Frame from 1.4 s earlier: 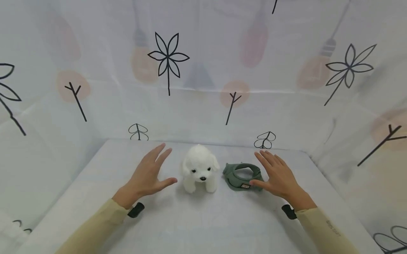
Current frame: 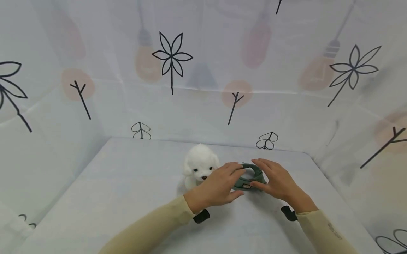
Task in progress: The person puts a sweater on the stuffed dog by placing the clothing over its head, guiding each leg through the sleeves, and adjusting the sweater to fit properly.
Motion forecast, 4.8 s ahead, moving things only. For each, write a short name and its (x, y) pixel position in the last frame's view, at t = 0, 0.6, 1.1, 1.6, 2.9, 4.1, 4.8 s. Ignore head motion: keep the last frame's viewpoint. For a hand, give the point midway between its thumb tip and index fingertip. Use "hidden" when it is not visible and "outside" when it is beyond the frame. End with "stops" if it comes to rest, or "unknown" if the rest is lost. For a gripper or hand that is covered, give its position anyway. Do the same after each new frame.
small green sweater: (249, 177) (248, 176) (249, 178) (259, 176) (203, 150) (203, 160) (205, 164)
left hand: (251, 183) (253, 175) (252, 180) (261, 176) (203, 149) (205, 167) (201, 167)
right hand: (259, 173) (257, 176) (260, 180) (272, 172) (218, 148) (213, 168) (216, 168)

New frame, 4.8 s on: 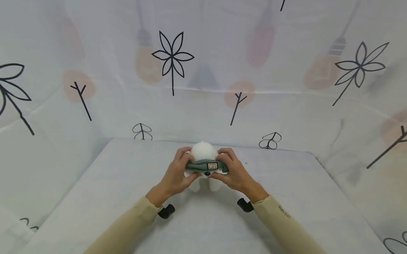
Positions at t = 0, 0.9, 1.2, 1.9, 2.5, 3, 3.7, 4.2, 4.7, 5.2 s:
white stuffed dog: (205, 169) (209, 169) (209, 168) (210, 169) (210, 168) (210, 163) (209, 157) (209, 157) (208, 154) (208, 154)
small green sweater: (207, 166) (209, 154) (210, 154) (209, 159) (212, 163) (211, 167) (208, 163) (208, 161) (212, 154) (212, 155)
left hand: (203, 169) (207, 159) (207, 159) (211, 159) (209, 166) (210, 166) (204, 162) (209, 161) (215, 166) (211, 166)
right hand: (219, 169) (222, 159) (222, 160) (226, 158) (225, 162) (222, 165) (227, 160) (220, 167) (219, 170) (216, 171)

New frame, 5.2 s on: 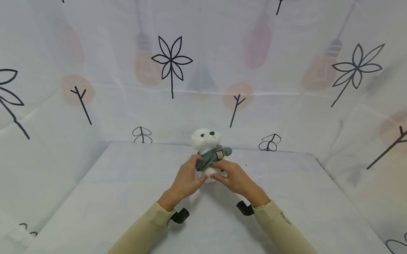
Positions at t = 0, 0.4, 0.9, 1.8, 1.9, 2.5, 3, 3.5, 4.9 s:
white stuffed dog: (207, 156) (203, 158) (205, 162) (209, 168) (211, 173) (209, 180) (208, 182) (209, 184) (212, 188)
small green sweater: (211, 157) (206, 156) (207, 158) (211, 165) (210, 165) (208, 165) (208, 166) (208, 168) (213, 176)

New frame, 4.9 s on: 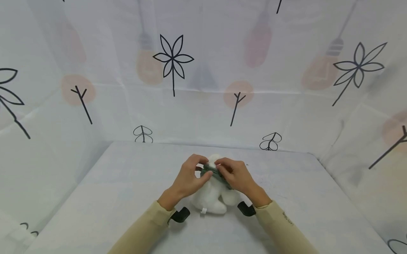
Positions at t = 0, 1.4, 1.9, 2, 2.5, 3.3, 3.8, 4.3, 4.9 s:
white stuffed dog: (212, 185) (211, 178) (208, 175) stops
small green sweater: (213, 174) (212, 172) (207, 166) (206, 164) (207, 165) (203, 164) (211, 159) stops
left hand: (214, 168) (214, 164) (204, 159) (202, 159) (200, 159) (212, 165) (211, 165) (212, 166) (213, 171)

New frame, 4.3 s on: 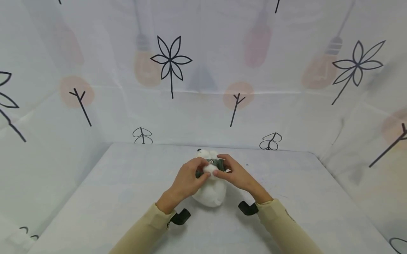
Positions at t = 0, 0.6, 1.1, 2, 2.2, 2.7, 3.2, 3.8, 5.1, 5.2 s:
white stuffed dog: (211, 179) (210, 180) (210, 182) (214, 186) (214, 186) (215, 187) (215, 186) (210, 178) (213, 182) (213, 182)
small green sweater: (215, 164) (215, 166) (216, 167) (214, 174) (214, 174) (213, 173) (214, 174) (209, 170) (213, 176) (213, 176)
right hand: (221, 164) (218, 167) (217, 168) (218, 173) (217, 174) (218, 172) (218, 172) (216, 167) (223, 164) (223, 163)

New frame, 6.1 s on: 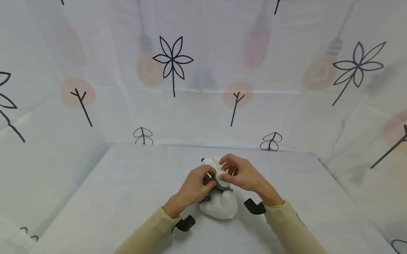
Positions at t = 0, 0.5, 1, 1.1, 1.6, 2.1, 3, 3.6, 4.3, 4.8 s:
white stuffed dog: (219, 188) (217, 184) (216, 184) (216, 183) (212, 167) (211, 166) (215, 169) (215, 169) (210, 157) (210, 161)
small green sweater: (216, 187) (213, 182) (211, 184) (212, 180) (210, 167) (211, 174) (217, 177) (217, 176) (210, 170) (211, 172)
left hand: (222, 180) (217, 173) (217, 171) (216, 169) (206, 162) (210, 167) (211, 168) (213, 168) (208, 163) (207, 161)
right hand: (226, 172) (226, 162) (219, 172) (221, 170) (228, 158) (223, 166) (229, 165) (226, 164) (223, 163) (222, 161)

